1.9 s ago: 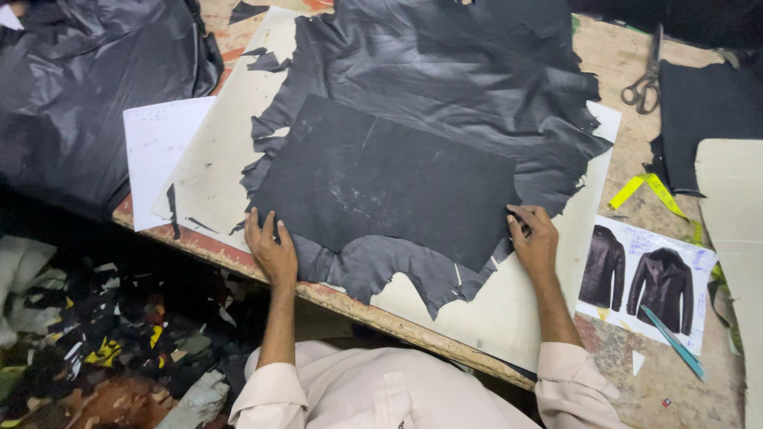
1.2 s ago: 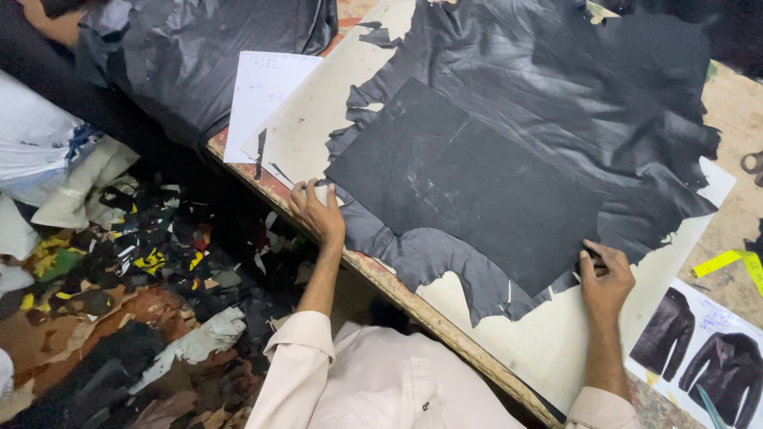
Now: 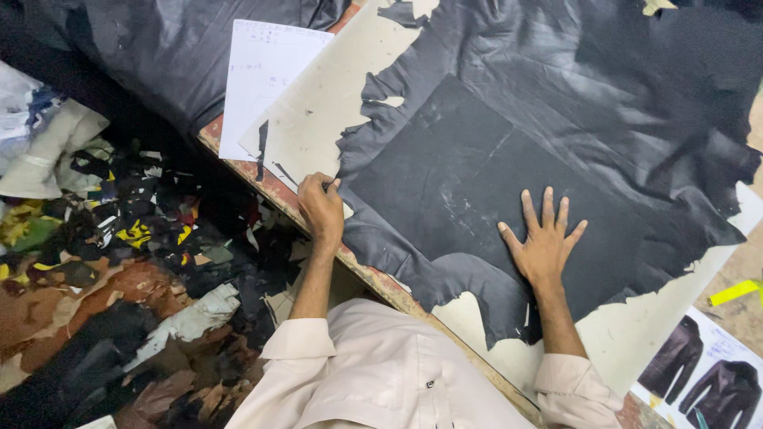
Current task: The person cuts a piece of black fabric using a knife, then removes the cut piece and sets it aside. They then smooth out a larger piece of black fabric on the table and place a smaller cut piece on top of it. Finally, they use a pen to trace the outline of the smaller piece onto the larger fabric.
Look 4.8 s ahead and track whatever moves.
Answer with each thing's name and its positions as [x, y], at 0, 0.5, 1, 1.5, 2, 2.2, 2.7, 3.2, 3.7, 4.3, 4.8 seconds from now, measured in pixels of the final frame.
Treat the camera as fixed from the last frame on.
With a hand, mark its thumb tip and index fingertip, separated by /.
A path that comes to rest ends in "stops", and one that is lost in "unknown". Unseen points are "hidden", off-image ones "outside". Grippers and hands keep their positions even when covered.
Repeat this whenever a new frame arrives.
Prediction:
black pattern template: [495, 197] [495, 197] [495, 197] [495, 197] [495, 197] [495, 197] [495, 197] [495, 197] [484, 205] [479, 201] [486, 200]
large black leather hide: [560, 131] [568, 136] [539, 126] [544, 120] [540, 125] [540, 123] [542, 133] stops
left hand: [335, 181]/[329, 182] [334, 184]/[326, 183] [329, 184]/[324, 181] [327, 184]/[322, 177] [327, 185]/[321, 175] [327, 185]/[322, 174] [328, 187]/[336, 164] [350, 180]/[353, 174] [425, 169]/[409, 129] [431, 168]/[414, 126] [423, 168]/[408, 126]
right hand: [499, 226]/[525, 192] [507, 229]/[538, 197] [488, 233]/[515, 197] [482, 230]/[509, 193] [480, 227]/[506, 192] [480, 227]/[507, 191] [482, 226]/[509, 191] [571, 245]/[590, 225] [586, 267]/[617, 269] [574, 233]/[597, 218] [574, 273]/[611, 249]

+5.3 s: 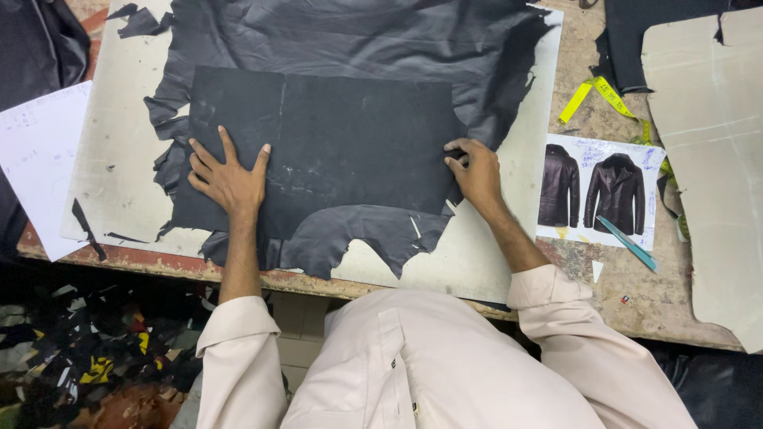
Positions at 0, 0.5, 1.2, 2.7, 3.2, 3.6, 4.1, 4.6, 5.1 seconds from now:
large black leather hide: [346, 66] [347, 66] [344, 61] [341, 66] [343, 53] [316, 41] stops
left hand: [269, 144]/[219, 123] [270, 144]/[217, 123] [270, 142]/[217, 122] [429, 160]/[413, 119] [415, 145]/[403, 106] [278, 149]/[240, 133] [285, 150]/[237, 132] [281, 149]/[230, 132] [242, 158]/[192, 150]
right hand: [446, 162]/[448, 147] [444, 161]/[445, 148] [446, 165]/[453, 142] [477, 166]/[474, 144] [471, 167]/[473, 150] [420, 187]/[416, 168] [435, 189]/[435, 167] stops

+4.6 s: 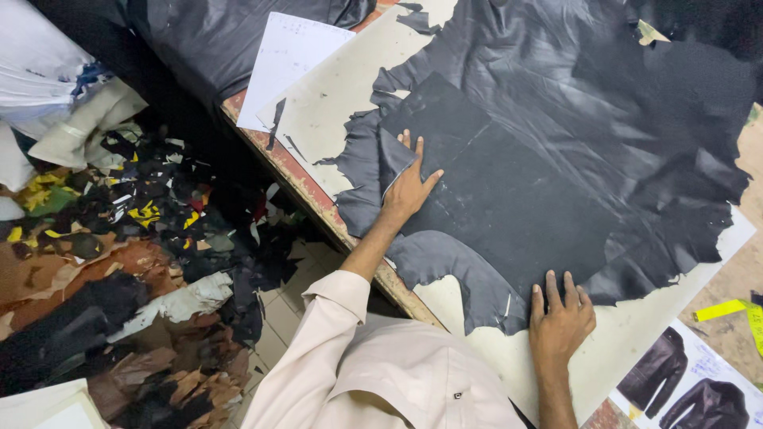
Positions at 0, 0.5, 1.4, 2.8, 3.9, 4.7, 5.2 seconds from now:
large black leather hide: [560, 129] [560, 129] [557, 149] [549, 157] [542, 150] stops
left hand: [441, 173]/[416, 136] [410, 159]/[381, 129] [458, 198]/[451, 162] [527, 292]/[534, 293] [520, 292]/[542, 299] [519, 290]/[537, 300] [513, 292]/[533, 302]
right hand: [536, 290]/[550, 274] [536, 289]/[551, 274] [588, 322]/[598, 314] [532, 330]/[537, 340] outside outside outside

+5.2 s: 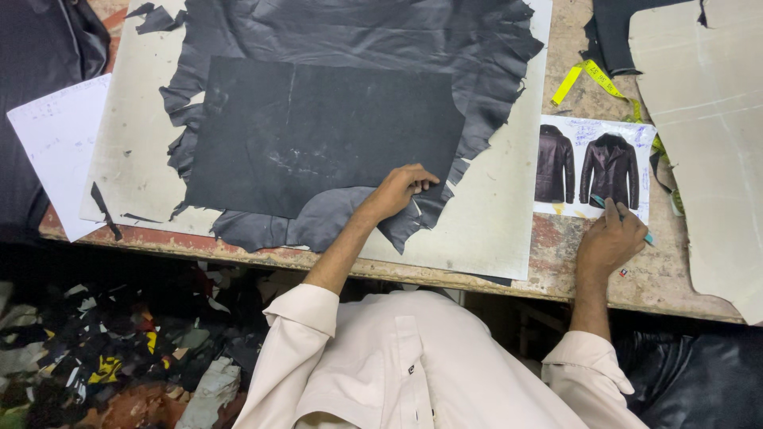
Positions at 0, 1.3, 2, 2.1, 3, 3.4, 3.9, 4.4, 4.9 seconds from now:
teal cutting knife: [622, 219] [616, 221] [620, 230] [620, 230] [590, 235] [596, 236] [597, 213] [430, 153] [352, 164]
left hand: [417, 186]/[436, 181] [276, 203]/[278, 196] [268, 203]/[274, 197] [265, 203]/[271, 196] [266, 216]/[260, 194] [265, 220]/[261, 198] [254, 209]/[266, 187] [284, 200]/[277, 184] [290, 203]/[284, 198]
right hand: [609, 214]/[609, 201] [611, 216]/[620, 205] [588, 214]/[606, 199] [568, 217]/[582, 196] [583, 254]/[593, 233] [589, 255]/[597, 233] [596, 215]/[599, 209] [442, 156]/[425, 138] [360, 178]/[341, 156]

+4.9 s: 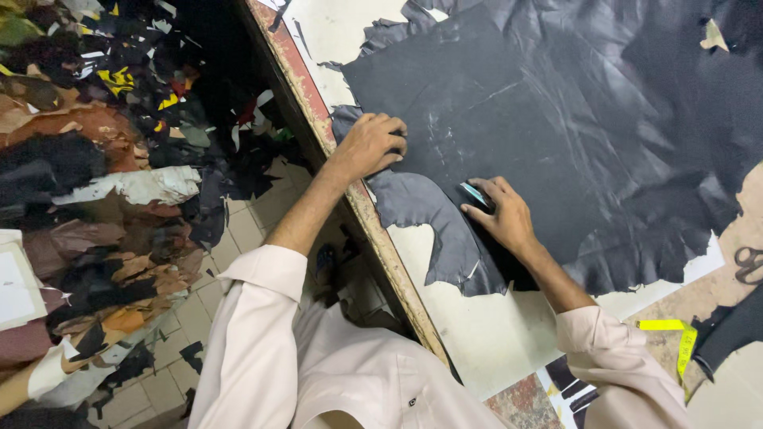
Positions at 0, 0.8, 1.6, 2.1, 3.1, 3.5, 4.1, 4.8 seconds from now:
teal cutting knife: [477, 197] [483, 199] [480, 195] [501, 173] [495, 185] [457, 159] [451, 163] [413, 169]
left hand: [398, 162]/[400, 154] [397, 123]/[406, 124] [398, 144]/[408, 133] [397, 163]/[409, 137] [401, 161]/[415, 142] [400, 164]/[412, 145] stops
right hand: [463, 208]/[471, 180] [466, 204]/[467, 183] [469, 197]/[466, 180] [511, 186]/[501, 164] [497, 199]/[492, 171] [465, 171]/[452, 147] [461, 175]/[447, 153] [426, 176]/[407, 165]

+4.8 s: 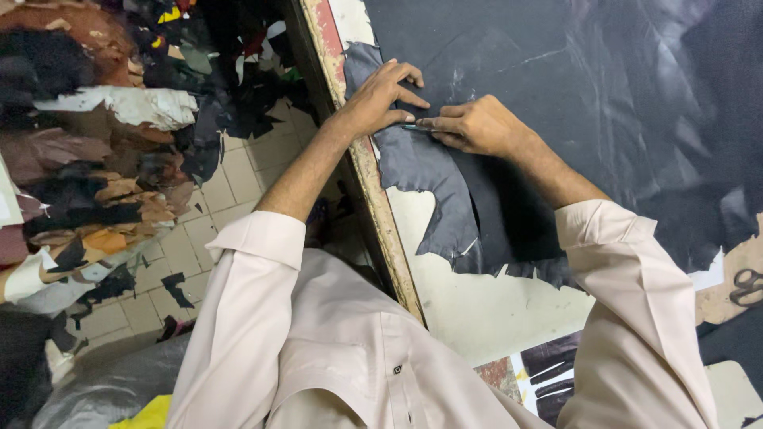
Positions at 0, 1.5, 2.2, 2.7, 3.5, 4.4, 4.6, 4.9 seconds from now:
teal cutting knife: [427, 129] [459, 148] [490, 230] [503, 318] [485, 217] [388, 26] [394, 39] [410, 97]
left hand: [411, 125]/[427, 108] [411, 126]/[431, 107] [407, 121]/[429, 102] [411, 117]/[435, 98] [402, 34]/[437, 38] [393, 11]/outside stops
right hand: [439, 139]/[421, 123] [465, 158]/[455, 141] [486, 241]/[483, 215] [506, 335]/[502, 302] [478, 222]/[490, 195] [386, 40]/[384, 10] [394, 59]/[390, 31] [406, 111]/[403, 80]

